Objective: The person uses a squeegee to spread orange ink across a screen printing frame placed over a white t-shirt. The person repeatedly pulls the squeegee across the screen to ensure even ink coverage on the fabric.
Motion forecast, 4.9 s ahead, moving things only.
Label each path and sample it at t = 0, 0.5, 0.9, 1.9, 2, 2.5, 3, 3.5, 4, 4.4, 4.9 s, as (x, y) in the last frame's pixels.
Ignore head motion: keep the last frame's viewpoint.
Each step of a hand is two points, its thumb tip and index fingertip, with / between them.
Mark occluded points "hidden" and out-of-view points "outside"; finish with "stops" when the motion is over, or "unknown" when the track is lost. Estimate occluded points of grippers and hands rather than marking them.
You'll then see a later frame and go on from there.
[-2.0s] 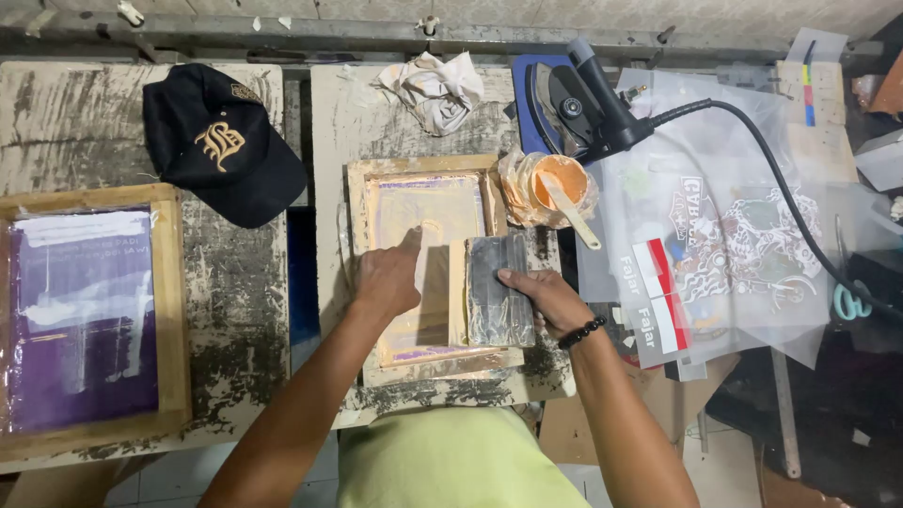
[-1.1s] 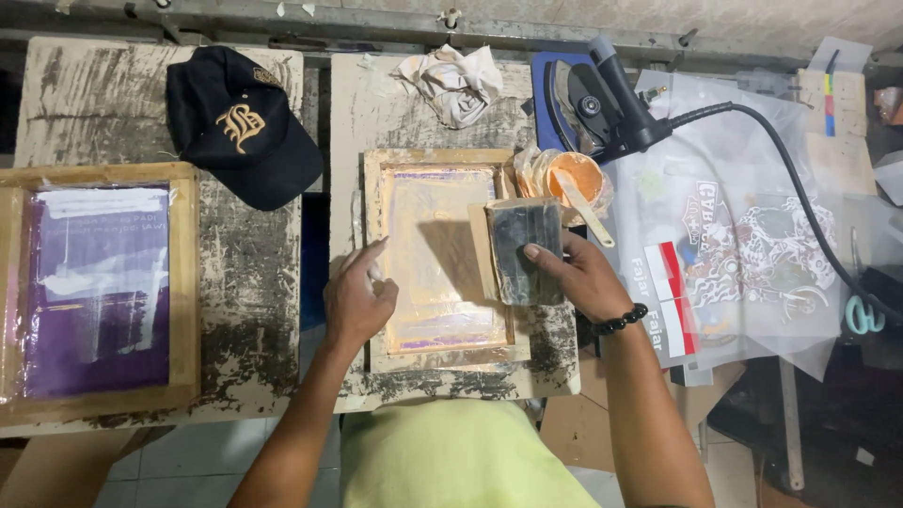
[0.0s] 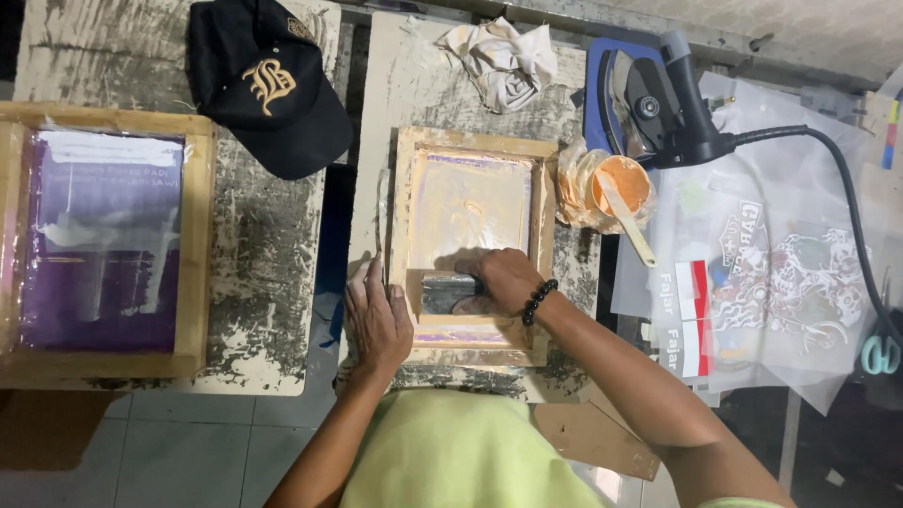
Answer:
metal-handled squeegee: (459, 294) (469, 241) (471, 209) (472, 171) (473, 170) (486, 222) (515, 224) (512, 231) (500, 187) (491, 182) (470, 217)
right hand: (464, 309)/(457, 277) (476, 256)/(475, 232) (472, 226)/(479, 196) (482, 191)/(495, 171) (483, 188)/(492, 168) (509, 224)/(505, 204) (539, 240)/(517, 219) (553, 244)/(508, 219) (517, 223)/(519, 212) (515, 206)/(512, 205) (488, 238)/(474, 222)

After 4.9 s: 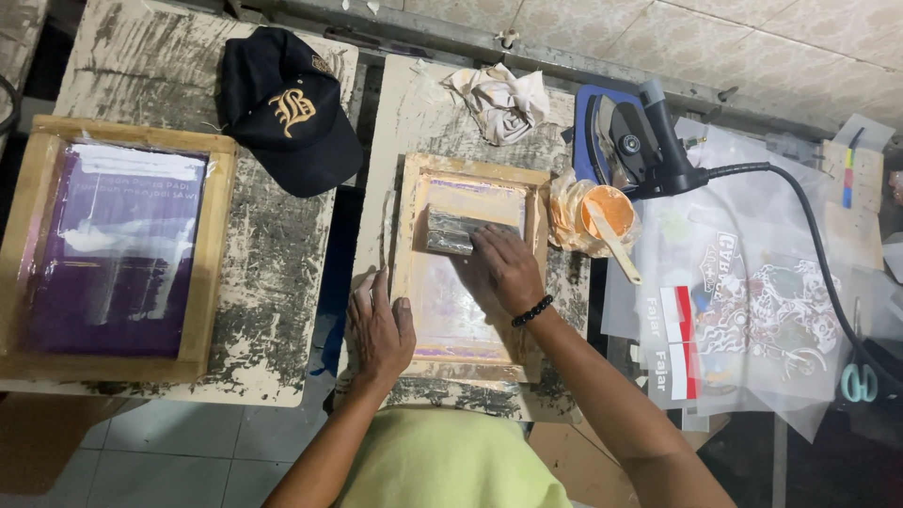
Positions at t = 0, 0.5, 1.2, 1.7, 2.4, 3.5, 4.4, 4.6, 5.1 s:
metal-handled squeegee: (470, 234) (470, 246) (480, 210) (472, 233) (478, 210) (479, 214) (480, 255) (478, 198) (463, 258)
right hand: (486, 253)/(473, 238) (478, 259)/(470, 244) (498, 222)/(494, 215) (481, 241)/(475, 229) (487, 222)/(492, 218) (487, 221)/(489, 219) (494, 265)/(491, 257) (487, 211)/(490, 205) (471, 268)/(470, 262)

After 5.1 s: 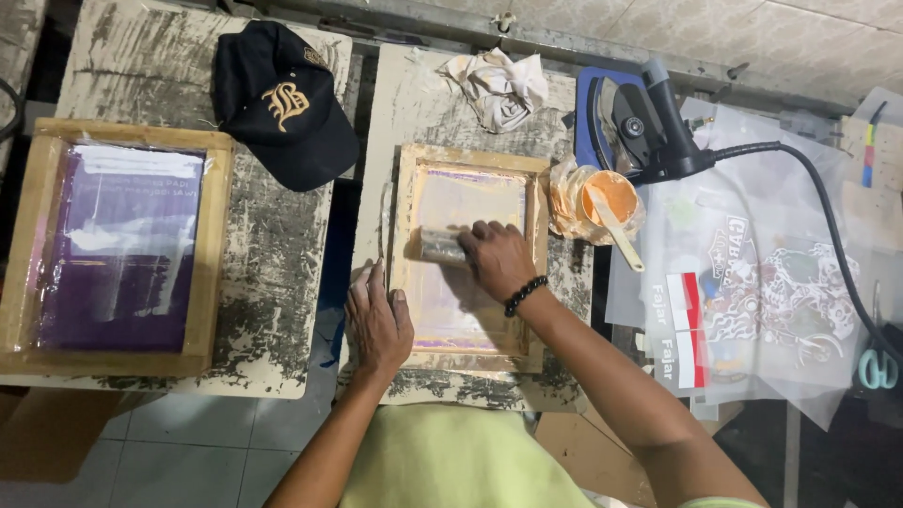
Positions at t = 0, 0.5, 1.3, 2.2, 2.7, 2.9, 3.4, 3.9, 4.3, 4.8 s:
metal-handled squeegee: (461, 248) (472, 237) (476, 262) (482, 197) (471, 280) (480, 232) (484, 222) (498, 208) (498, 232) (506, 263)
left hand: (394, 291)/(381, 259) (397, 290)/(382, 259) (397, 288)/(383, 258) (398, 291)/(385, 260) (398, 290)/(384, 258) (398, 291)/(385, 260) (404, 294)/(395, 264) (404, 300)/(400, 278) (416, 298)/(409, 267) (433, 243)/(442, 213)
right hand: (470, 258)/(468, 252) (475, 251)/(467, 233) (489, 267)/(484, 263) (491, 206)/(493, 202) (483, 284)/(477, 281) (489, 239)/(482, 224) (495, 245)/(495, 225) (504, 238)/(510, 219) (500, 260)/(506, 245) (519, 271)/(530, 256)

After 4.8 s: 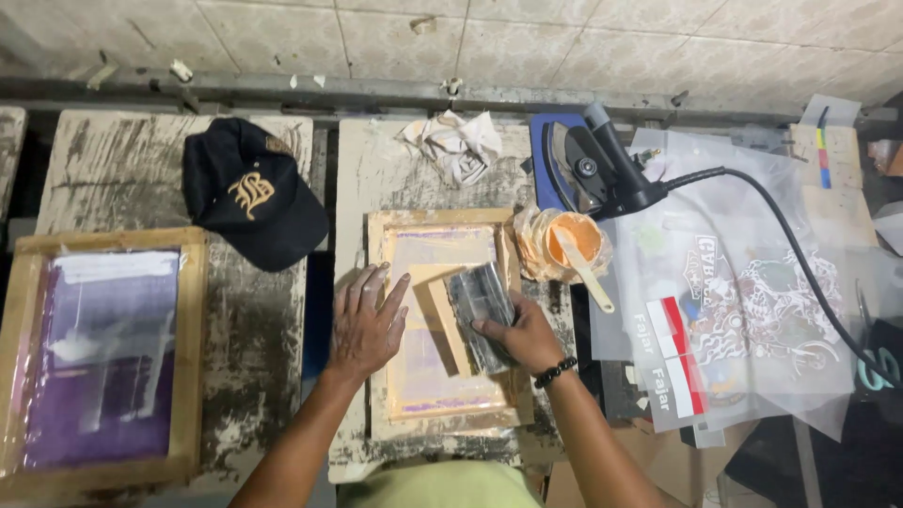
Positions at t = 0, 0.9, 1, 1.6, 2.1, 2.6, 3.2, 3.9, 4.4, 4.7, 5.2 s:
metal-handled squeegee: (477, 319) (493, 330) (491, 333) (489, 332) (489, 339) (490, 334) (514, 343) (503, 352) (502, 337) stops
crumpled white rag: (453, 144) (453, 149) (450, 157) (431, 165) (432, 173) (424, 177) stops
left hand: (404, 308)/(409, 279) (446, 166)/(457, 172) (446, 163)/(467, 159) (443, 165)/(437, 162) (449, 177)/(441, 173) (427, 190)/(443, 175) (435, 426)/(442, 390) (440, 428)/(438, 418) (440, 430)/(436, 417) (438, 420)/(443, 410) (437, 421)/(442, 410)
right hand: (490, 326)/(500, 309) (494, 332)/(500, 306) (494, 332)/(517, 308) (489, 333)/(495, 299) (489, 337)/(502, 307) (491, 334)/(497, 306) (508, 343)/(519, 335) (514, 348)/(524, 346) (513, 334)/(522, 332) (506, 339)/(515, 314) (503, 342)/(505, 324)

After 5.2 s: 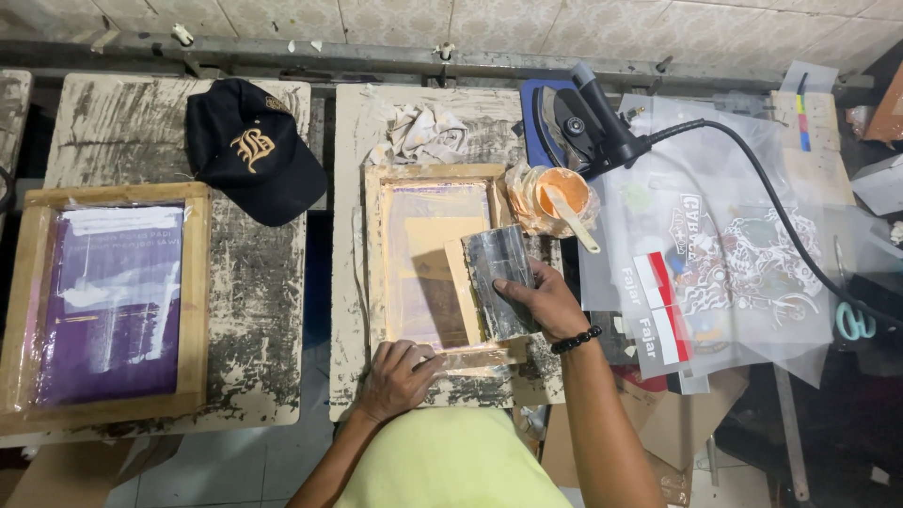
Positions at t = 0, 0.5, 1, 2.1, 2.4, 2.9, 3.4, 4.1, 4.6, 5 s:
metal-handled squeegee: (495, 284) (492, 290) (472, 259) (451, 225) (442, 229) (451, 224) (436, 242) (465, 277) (488, 269) (490, 263)
left hand: (438, 367)/(442, 356) (438, 366)/(436, 359) (439, 368)/(434, 363) (343, 255)/(340, 246) (360, 260)/(356, 249) (365, 261)/(361, 247) (356, 264)/(361, 244) (353, 264)/(348, 240) (373, 285)/(360, 272) (376, 352)/(365, 347)
right hand: (498, 284)/(500, 269) (493, 283)/(501, 278) (472, 282)/(483, 261) (459, 249)/(464, 229) (451, 243)/(452, 230) (464, 245)/(465, 224) (448, 248)/(439, 246) (465, 286)/(482, 263) (501, 259)/(522, 257) (506, 339)/(519, 332)

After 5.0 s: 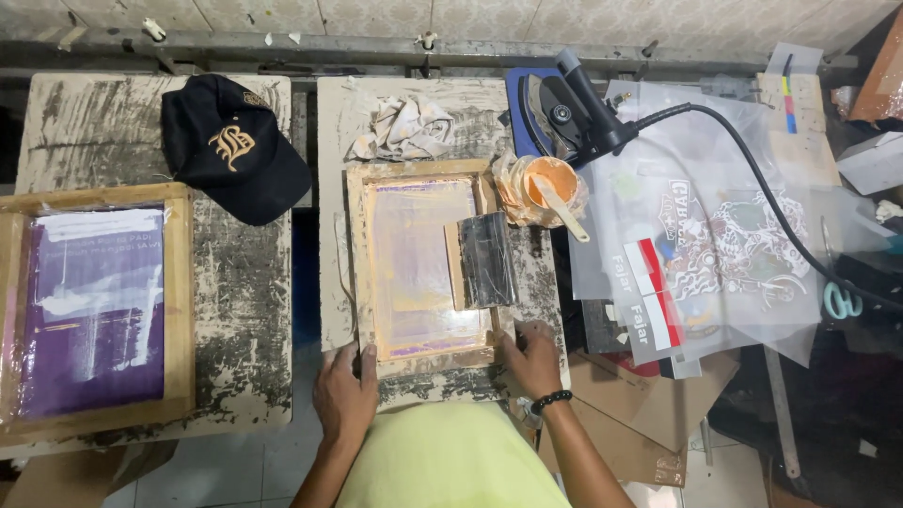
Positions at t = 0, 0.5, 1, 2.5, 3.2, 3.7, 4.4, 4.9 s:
wooden screen frame with orange ink: (427, 265) (429, 265) (428, 263) (431, 266) (433, 263) (429, 264) (428, 244) (427, 236)
left hand: (370, 349)/(359, 344) (371, 352)/(359, 347) (341, 343)/(345, 339) (354, 214)/(340, 206) (335, 255)/(330, 258) (376, 329)/(342, 317) (366, 309)/(341, 295) (366, 297)/(343, 287)
right hand: (501, 331)/(514, 323) (500, 333)/(510, 330) (499, 329)/(513, 321) (517, 335)/(525, 323) (511, 326)/(523, 321) (510, 334)/(519, 324) (502, 318)/(513, 309) (493, 307)/(510, 302)

